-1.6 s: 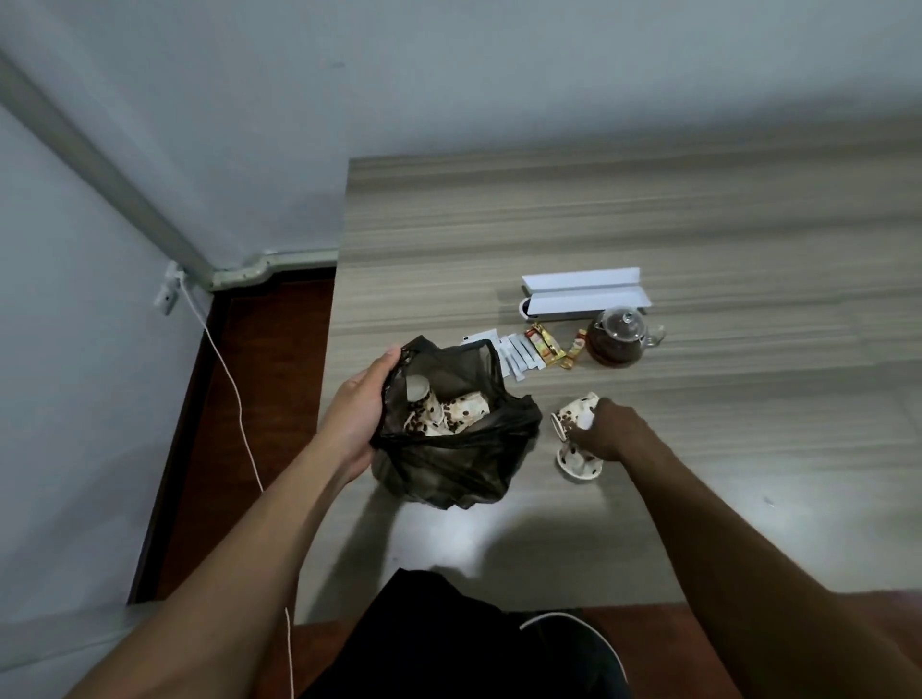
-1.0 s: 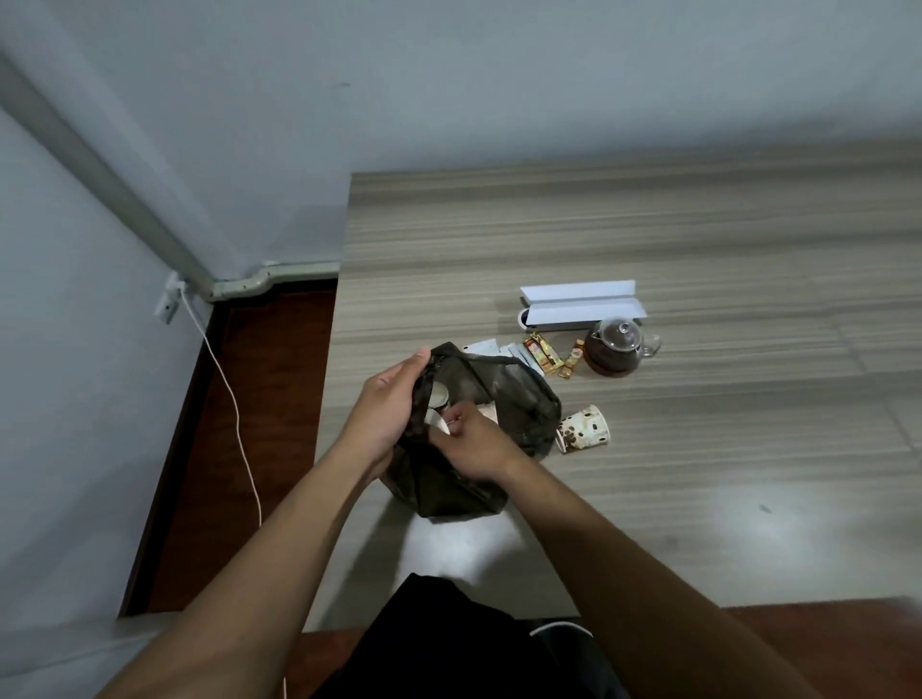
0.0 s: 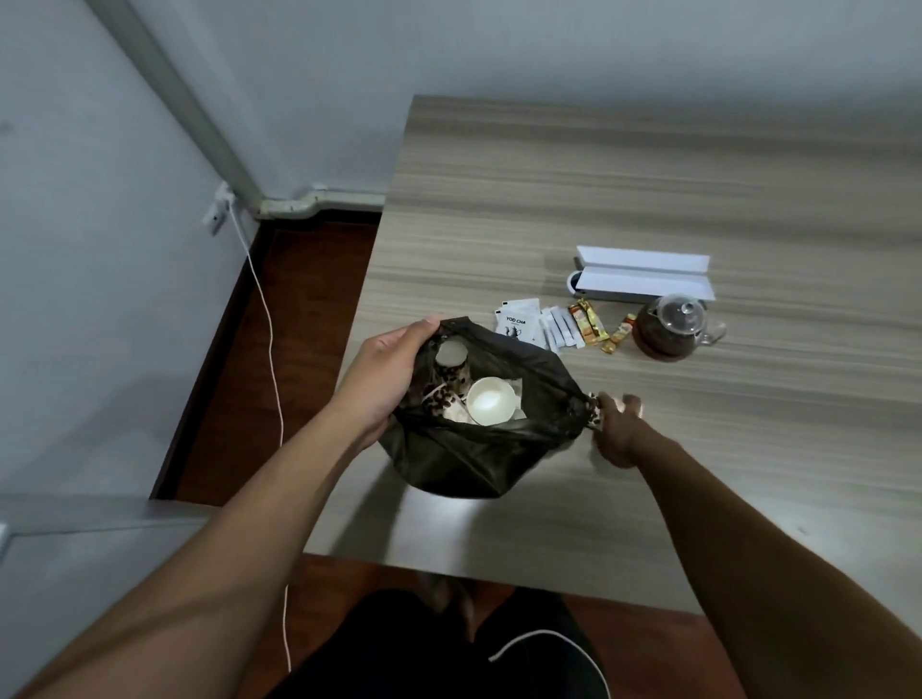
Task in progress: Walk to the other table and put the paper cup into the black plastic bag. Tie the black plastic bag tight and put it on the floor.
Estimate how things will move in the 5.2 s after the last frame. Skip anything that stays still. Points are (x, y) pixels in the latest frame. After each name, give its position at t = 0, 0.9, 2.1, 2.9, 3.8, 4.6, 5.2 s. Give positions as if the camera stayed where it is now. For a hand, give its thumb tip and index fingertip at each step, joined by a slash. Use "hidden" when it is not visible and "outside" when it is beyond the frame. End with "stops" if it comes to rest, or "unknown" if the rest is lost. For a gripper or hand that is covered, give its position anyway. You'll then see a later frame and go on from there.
black plastic bag: (478, 418) (461, 419) (447, 408) (451, 378) (438, 350) (417, 345) (496, 414)
patterned paper cup: (605, 412) (452, 381) hidden hidden hidden hidden hidden
left hand: (436, 319)/(457, 334) (422, 309)/(445, 325) (336, 311)/(363, 278) (306, 294)/(340, 286) (314, 258)/(329, 267) (421, 205)/(428, 156) (503, 360)/(474, 371)
right hand: (602, 449)/(602, 396) (458, 383)/(484, 377) (567, 373)/(595, 391) (595, 377)/(628, 381) (649, 312)/(648, 336) (589, 201)/(588, 239) (567, 238)/(530, 263)

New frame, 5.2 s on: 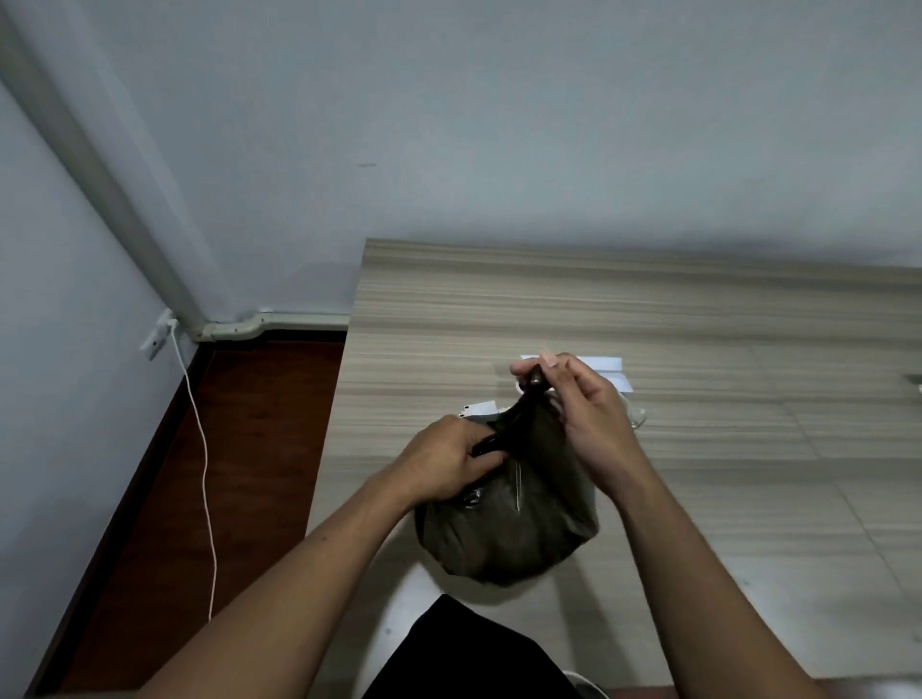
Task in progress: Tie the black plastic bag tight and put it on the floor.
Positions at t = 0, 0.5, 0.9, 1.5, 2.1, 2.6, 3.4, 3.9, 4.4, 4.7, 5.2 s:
black plastic bag: (507, 497) (493, 497) (472, 525) (460, 529) (466, 492) (485, 504) (473, 524) (480, 524) (474, 507) (475, 521) (479, 533)
left hand: (500, 453)/(479, 464) (495, 453)/(477, 466) (475, 430)/(478, 410) (392, 361)/(449, 353) (446, 379)/(476, 394) (433, 372)/(461, 396) (478, 409)/(467, 410) (489, 413)/(461, 435) (488, 415)/(460, 422) (487, 409)/(457, 422) (486, 421)/(466, 435)
right hand: (547, 359)/(522, 376) (503, 460)/(523, 386) (553, 384)/(538, 412) (443, 451)/(451, 438) (461, 411)/(457, 394) (501, 390)/(487, 395) (478, 443)/(475, 456) (506, 395)/(484, 404) (493, 407)/(499, 450) (493, 436)/(480, 444) (496, 426)/(498, 470)

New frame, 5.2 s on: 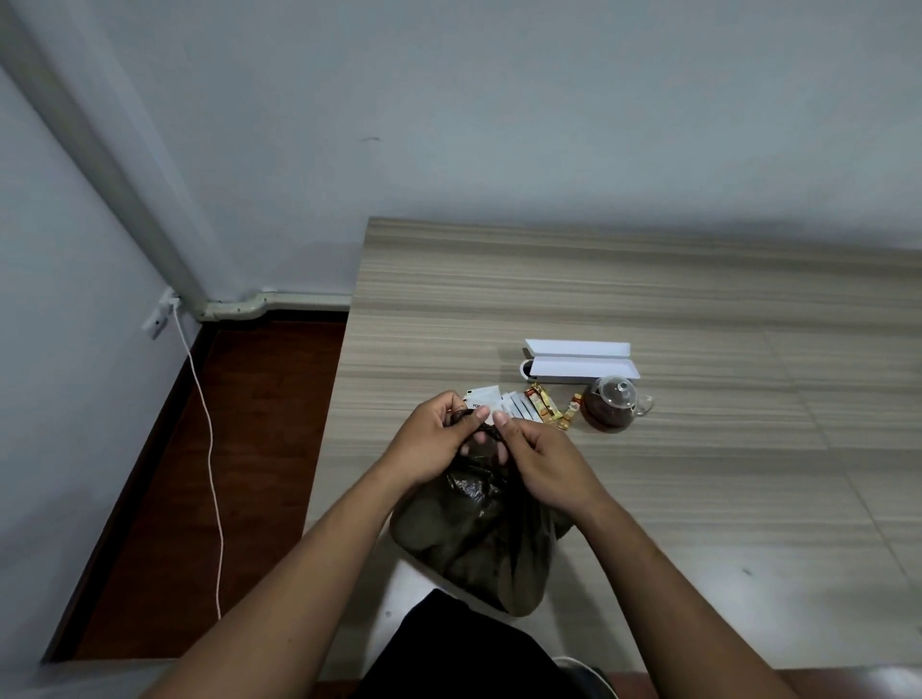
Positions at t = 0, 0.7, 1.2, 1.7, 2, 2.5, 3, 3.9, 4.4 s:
black plastic bag: (478, 526) (482, 487) (492, 491) (500, 505) (503, 504) (517, 501) (526, 479) (544, 503) (540, 496)
left hand: (487, 411)/(466, 425) (428, 447)/(411, 457) (455, 447)/(460, 453) (436, 482)/(451, 490) (477, 473)/(467, 516) (480, 457)/(476, 468) (509, 431)/(502, 429) (561, 443)/(563, 426) (551, 438)/(536, 428)
right hand: (497, 417)/(499, 462) (531, 463)/(544, 485) (528, 426)/(520, 464) (540, 445)/(513, 464) (540, 449)/(511, 467) (544, 448)/(522, 457) (554, 445)/(560, 427) (557, 448)/(555, 449) (560, 431)/(549, 429)

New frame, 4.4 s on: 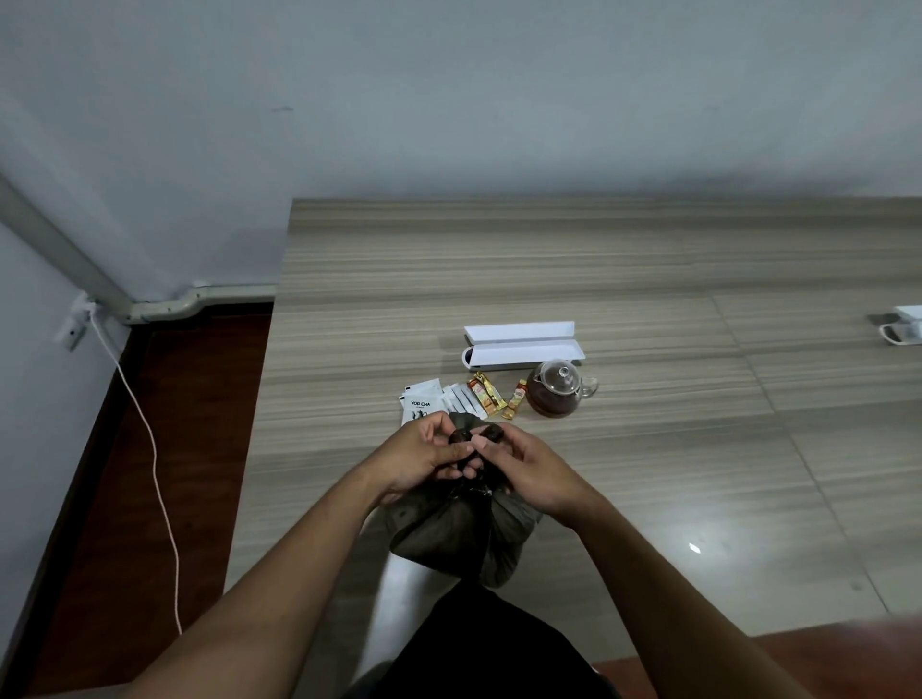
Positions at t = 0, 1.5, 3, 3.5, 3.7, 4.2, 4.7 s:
black plastic bag: (461, 515) (487, 473) (453, 483) (451, 479) (452, 482) (432, 483) (390, 493)
left hand: (472, 448)/(454, 439) (477, 412)/(471, 411) (437, 450)/(422, 453) (433, 470)/(443, 452) (439, 477)/(438, 467) (418, 459)/(421, 455) (363, 461)/(369, 463)
right hand: (481, 441)/(471, 437) (486, 393)/(500, 444) (478, 451)/(485, 457) (484, 449)/(489, 457) (474, 454)/(479, 462) (442, 483)/(446, 454) (419, 468)/(414, 469)

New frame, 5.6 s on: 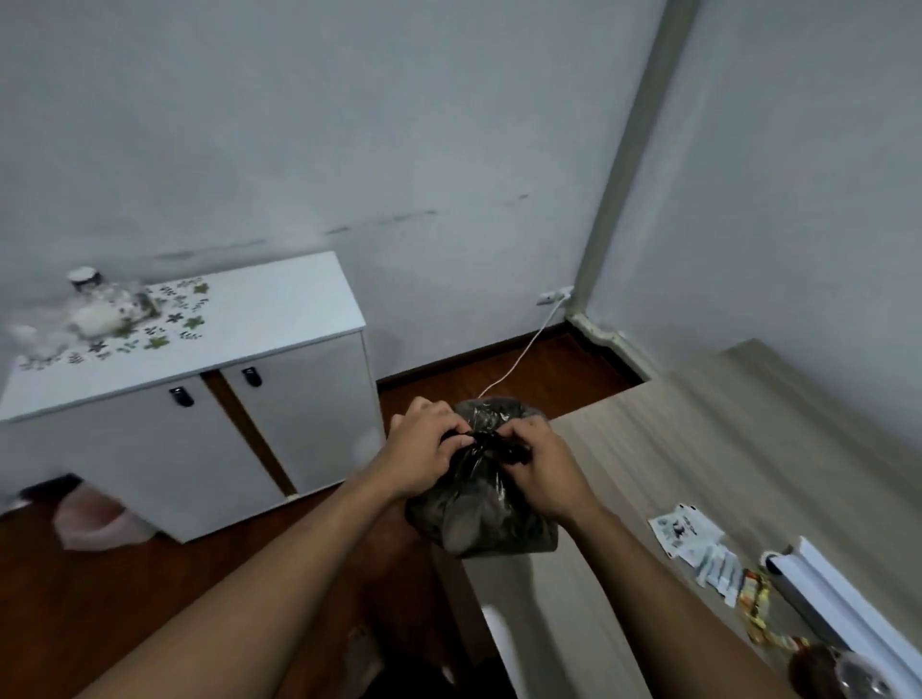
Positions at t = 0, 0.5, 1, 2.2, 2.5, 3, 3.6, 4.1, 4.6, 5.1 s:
black plastic bag: (483, 487) (317, 497) (130, 531) outside outside outside outside (31, 549) (25, 547) (54, 521)
left hand: (472, 431)/(473, 434) (240, 453)/(232, 449) outside outside outside outside outside outside outside outside
right hand: (495, 461)/(491, 447) (282, 462)/(279, 453) outside outside outside outside outside outside outside outside

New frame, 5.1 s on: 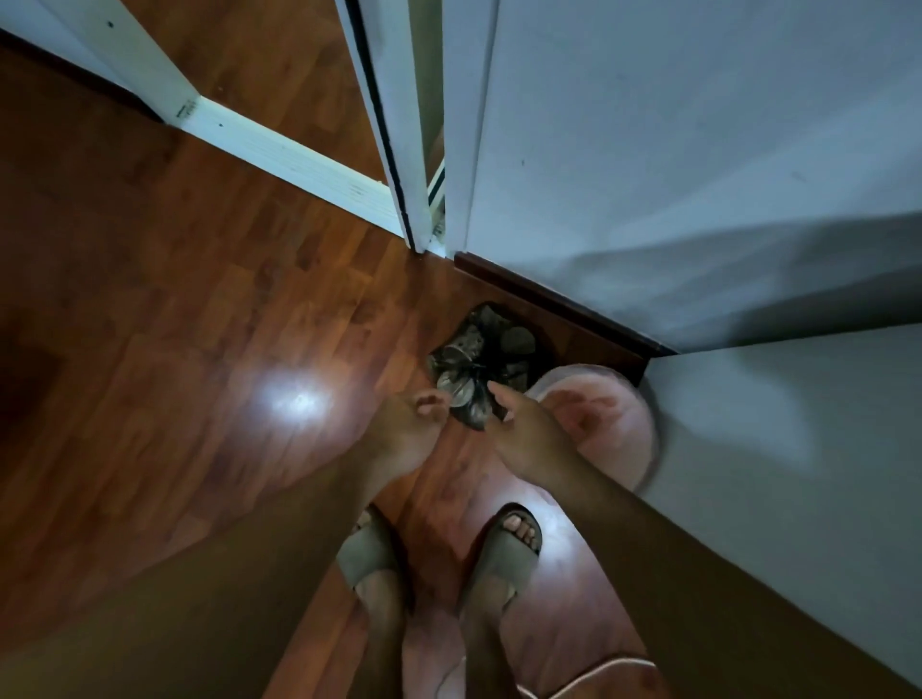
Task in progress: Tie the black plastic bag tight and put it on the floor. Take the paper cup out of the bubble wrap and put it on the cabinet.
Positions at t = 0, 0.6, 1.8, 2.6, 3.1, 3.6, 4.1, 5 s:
left hand: (437, 405)/(450, 401) (397, 645)/(445, 612) unknown
right hand: (487, 413)/(486, 378) (590, 616)/(562, 544) unknown

